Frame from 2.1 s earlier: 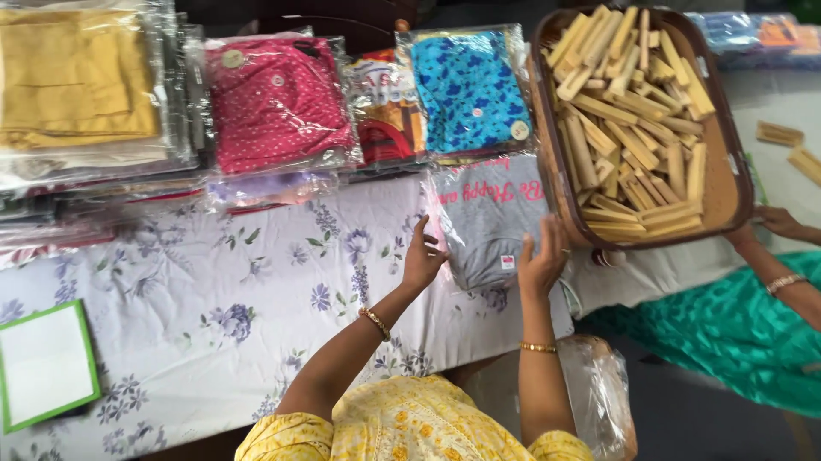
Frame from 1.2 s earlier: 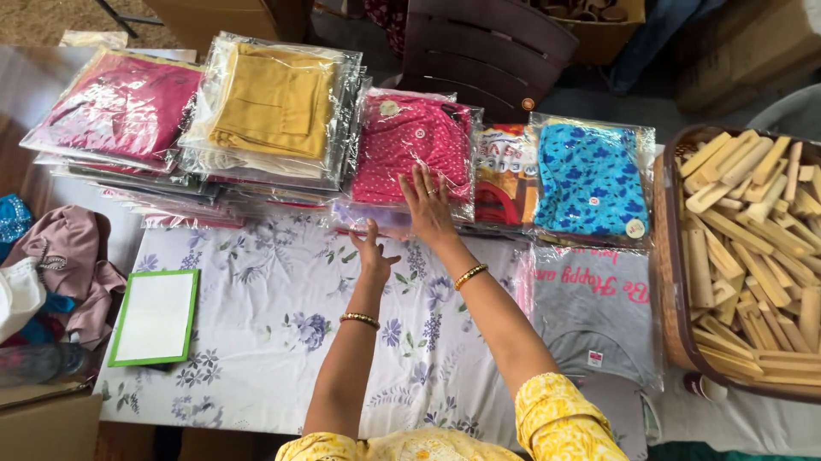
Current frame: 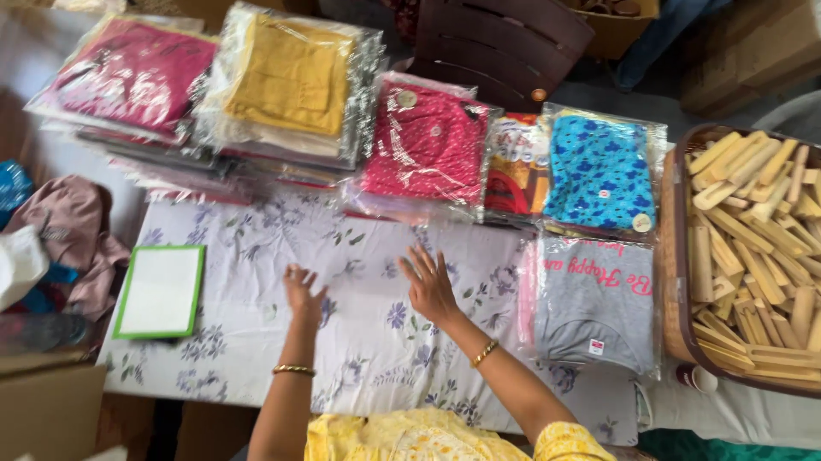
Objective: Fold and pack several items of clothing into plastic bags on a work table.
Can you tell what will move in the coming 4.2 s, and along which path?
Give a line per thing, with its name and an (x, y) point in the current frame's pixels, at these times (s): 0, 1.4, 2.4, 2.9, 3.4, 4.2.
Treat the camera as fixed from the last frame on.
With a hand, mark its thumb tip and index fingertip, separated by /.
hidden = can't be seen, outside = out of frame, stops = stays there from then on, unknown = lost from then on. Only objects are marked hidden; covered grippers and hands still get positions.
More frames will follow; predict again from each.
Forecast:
light green shirt with black piping: hidden hidden (399, 284) (363, 284) (372, 280) (346, 288)
right hand: (414, 281)/(398, 257) (407, 310)/(407, 289) (423, 314)/(428, 281) (465, 270)/(487, 245) (404, 331)/(399, 314) (405, 339)/(404, 316)

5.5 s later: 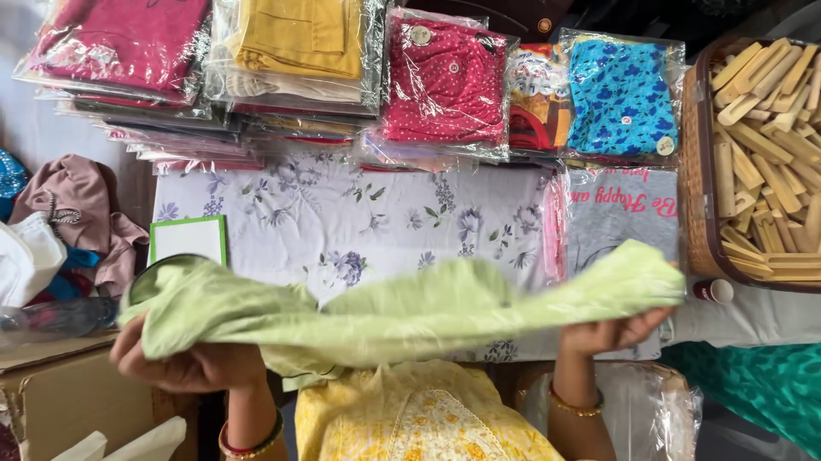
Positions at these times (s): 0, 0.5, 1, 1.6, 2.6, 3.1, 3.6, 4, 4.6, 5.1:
light green shirt with black piping: (398, 311) (399, 279) (388, 246) (380, 253) (384, 274) (389, 237) (385, 240) (385, 233) (386, 254) (387, 253)
left hand: (176, 320)/(166, 321) (272, 196)/(263, 190) (307, 250)/(288, 226) (276, 337)/(252, 320) (265, 386)/(273, 371) (259, 246)/(256, 233) (287, 297)/(249, 303) (267, 270)/(222, 248) (274, 310)/(235, 291) (279, 315)/(240, 297)
right hand: (608, 297)/(672, 274) (523, 205)/(539, 191) (489, 265)/(488, 254) (490, 314)/(489, 314) (516, 342)/(505, 333) (511, 243)/(522, 229) (501, 286)/(493, 272) (533, 263)/(525, 260) (507, 318)/(516, 294) (498, 292)/(494, 297)

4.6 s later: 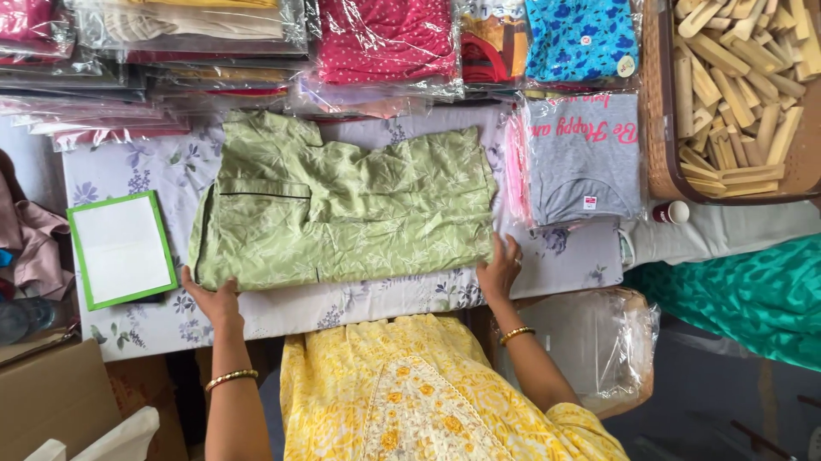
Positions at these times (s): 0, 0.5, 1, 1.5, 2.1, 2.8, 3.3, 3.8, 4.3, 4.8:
left hand: (235, 280)/(188, 265) (242, 284)/(195, 271) (245, 286)/(197, 273) (245, 271)/(200, 262) (258, 166)/(247, 147) (220, 164)/(213, 156) (211, 238)/(217, 235) (224, 184)/(230, 169) (264, 210)/(250, 174) (248, 225)/(246, 223)
right hand: (482, 262)/(489, 237) (472, 236)/(467, 242) (488, 224)/(494, 215) (498, 244)/(506, 231) (470, 170)/(469, 155) (493, 163)/(490, 156) (483, 208)/(477, 195) (480, 185)/(478, 173) (464, 180)/(457, 156) (485, 190)/(481, 186)

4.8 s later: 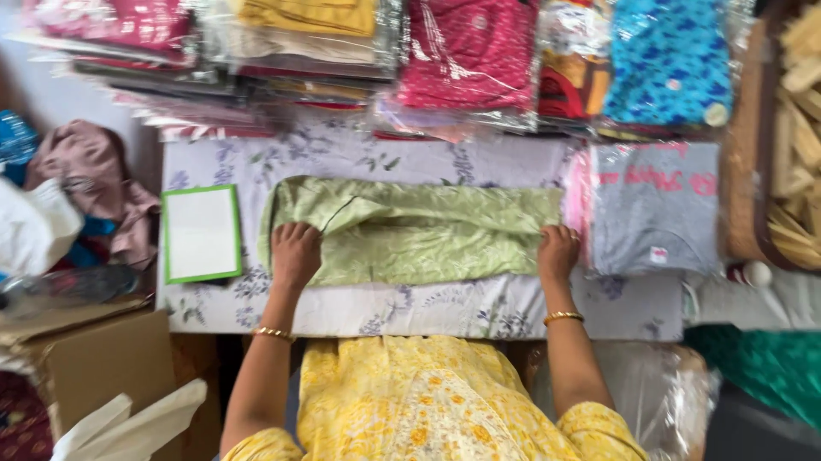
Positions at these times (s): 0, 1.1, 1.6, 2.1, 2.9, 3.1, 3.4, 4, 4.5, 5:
light green shirt with black piping: (417, 233) (399, 238) (382, 236) (380, 235) (375, 234) (377, 236) (373, 233) (339, 238) (316, 245) (296, 246)
left hand: (320, 238)/(319, 236) (468, 232)/(477, 229) (460, 239)/(449, 211) (450, 260)/(448, 251) (445, 250)/(462, 229) (458, 266)/(471, 251) (459, 262)/(463, 248) (384, 256)/(380, 248) (357, 271)/(337, 259) (262, 274)/(242, 266)
right hand: (546, 234)/(543, 230) (527, 233)/(542, 218) (504, 251)/(507, 233) (479, 251)/(481, 239) (491, 250)/(494, 244) (494, 240)/(507, 228) (479, 239)/(489, 225) (402, 213)/(398, 201) (347, 189)/(353, 181) (261, 194)/(267, 186)

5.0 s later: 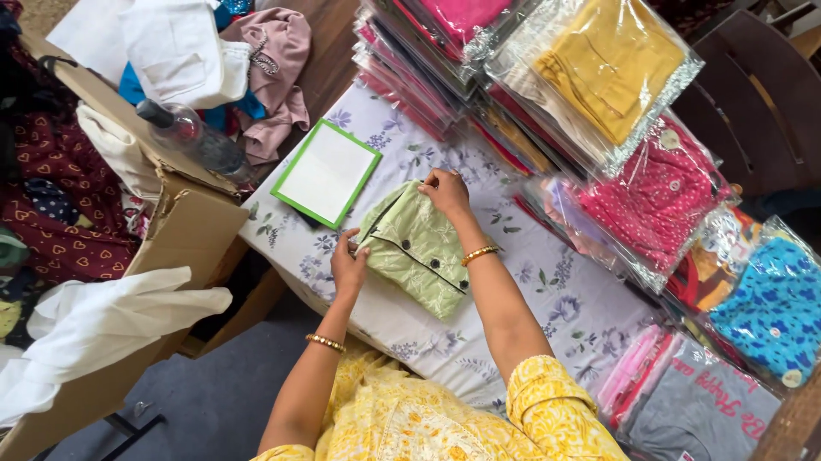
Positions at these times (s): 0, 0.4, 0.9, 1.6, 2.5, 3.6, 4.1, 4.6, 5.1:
light green shirt with black piping: (413, 250) (422, 248) (563, 272) (508, 314) (513, 312) (505, 307) stops
left hand: (369, 250)/(358, 231) (381, 246)/(360, 224) (487, 252)/(504, 242) (480, 251)/(487, 245) (501, 244)/(496, 222) (466, 287)/(466, 261) (449, 309)/(448, 279) (441, 316)/(443, 284) (485, 240)/(481, 223)
right hand: (419, 189)/(428, 187) (427, 204)/(434, 173) (591, 282)/(601, 273) (558, 314)/(562, 309) (571, 288)/(575, 286) (530, 334)/(539, 327) (528, 345)/(528, 349) (519, 365)/(525, 358) (561, 291)/(572, 292)

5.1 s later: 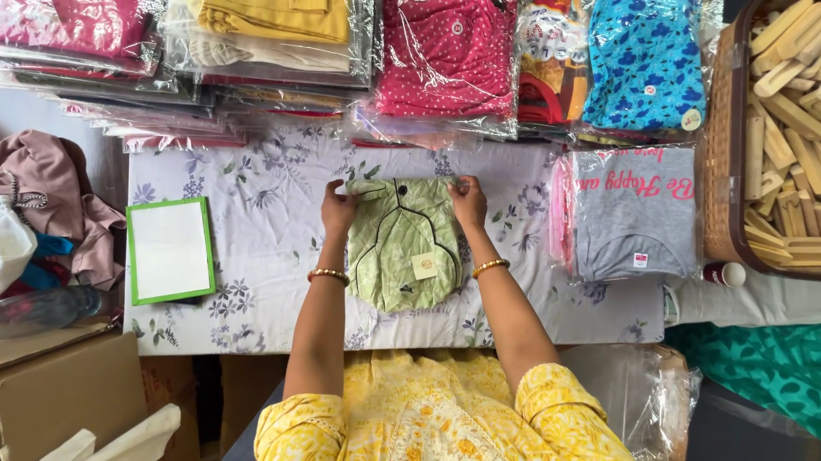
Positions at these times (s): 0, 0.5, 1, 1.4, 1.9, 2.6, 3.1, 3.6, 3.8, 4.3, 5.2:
light green shirt with black piping: (404, 243) (405, 235) (400, 231) (400, 231) (400, 231) (400, 231) (400, 231) (397, 241) (397, 243) (395, 241) (429, 247)
left hand: (355, 195)/(341, 182) (400, 207)/(395, 177) (407, 169)/(406, 162) (404, 174)/(405, 173) (298, 193)/(281, 171) (252, 317)/(211, 329) (310, 285)/(282, 270) (356, 264)/(336, 245) (362, 264)/(339, 247) (388, 274)/(378, 240) (408, 277)/(399, 241)
right hand: (449, 187)/(459, 180) (412, 201)/(417, 175) (420, 208)/(431, 180) (421, 207)/(431, 181) (416, 201)/(425, 173) (415, 198)/(423, 172) (483, 239)/(496, 214) (428, 254)/(446, 230) (435, 250)/(448, 238) (435, 287)/(441, 258) (585, 376)/(625, 394)

